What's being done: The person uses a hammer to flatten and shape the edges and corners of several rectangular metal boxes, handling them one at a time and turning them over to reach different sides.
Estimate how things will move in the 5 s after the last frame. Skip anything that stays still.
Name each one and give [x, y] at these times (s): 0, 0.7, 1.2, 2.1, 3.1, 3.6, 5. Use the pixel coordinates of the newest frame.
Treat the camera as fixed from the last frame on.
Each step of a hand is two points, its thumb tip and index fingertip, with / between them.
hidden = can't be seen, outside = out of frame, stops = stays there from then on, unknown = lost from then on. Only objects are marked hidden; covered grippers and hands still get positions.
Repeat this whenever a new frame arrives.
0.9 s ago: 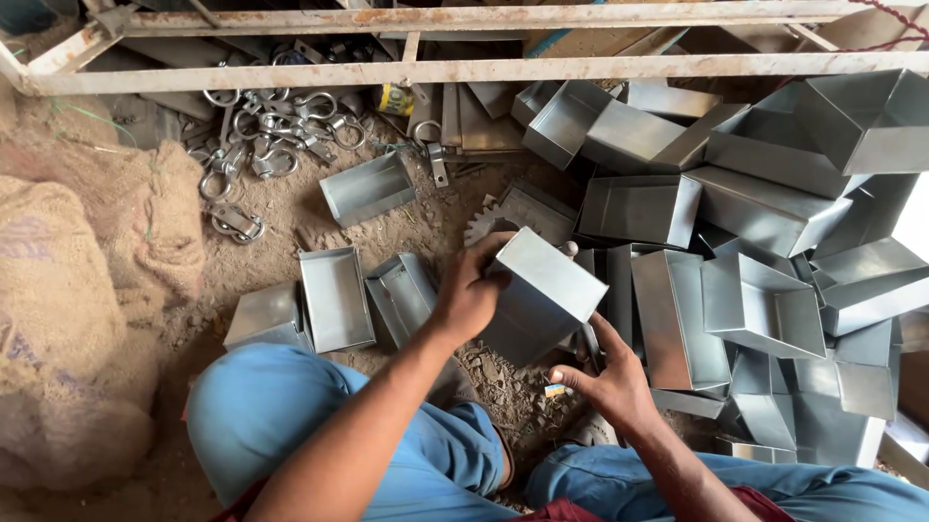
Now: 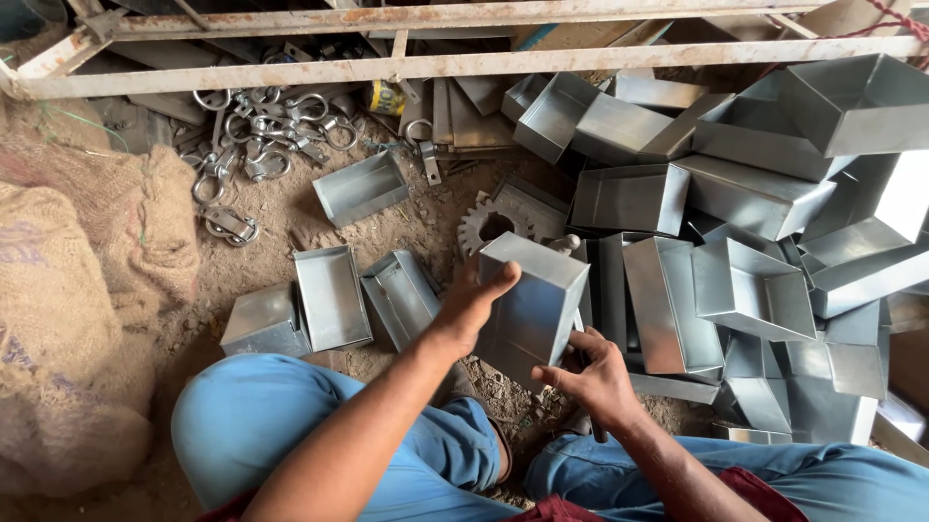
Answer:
rectangular sheet-metal box: [528, 307] [498, 207] [502, 209] [506, 199] [518, 206] [508, 196] [508, 196]
ball-peen hammer: [579, 316] [610, 201] [573, 181] [595, 147] [590, 189] [567, 210] [560, 210]
left hand: [511, 272]/[511, 250] [498, 193]/[480, 165] [499, 195]/[482, 168] [502, 185]/[487, 164] [510, 189]/[492, 160] [574, 353]/[572, 312] [504, 289]/[504, 279]
right hand: [535, 377]/[545, 348] [613, 267]/[620, 217] [597, 239]/[595, 190] [597, 212]/[601, 158] [620, 231]/[609, 189] [604, 245]/[581, 202] [599, 246]/[586, 210]

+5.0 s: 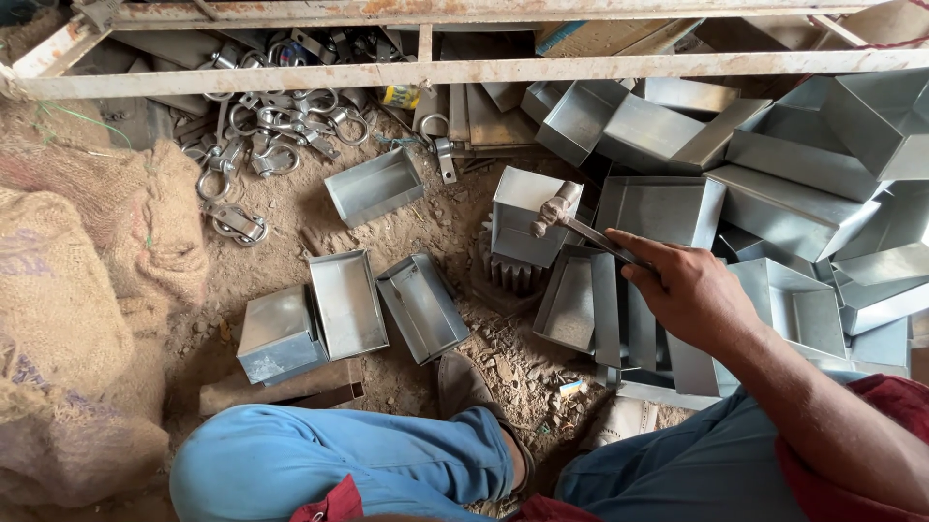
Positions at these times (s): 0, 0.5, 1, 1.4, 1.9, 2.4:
ball-peen hammer: [584, 232] [585, 232] [597, 208] [647, 212] [527, 350] [567, 333]
left hand: [529, 319]/[527, 307] [550, 360]/[557, 344] [506, 415]/[484, 400] [495, 448]/[500, 412] [482, 447]/[483, 431] [497, 475]/[486, 437]
right hand: [624, 272]/[611, 233] [626, 272]/[611, 234] [630, 258]/[615, 209] [671, 266]/[673, 208] [554, 379]/[539, 342] [546, 377]/[548, 345]

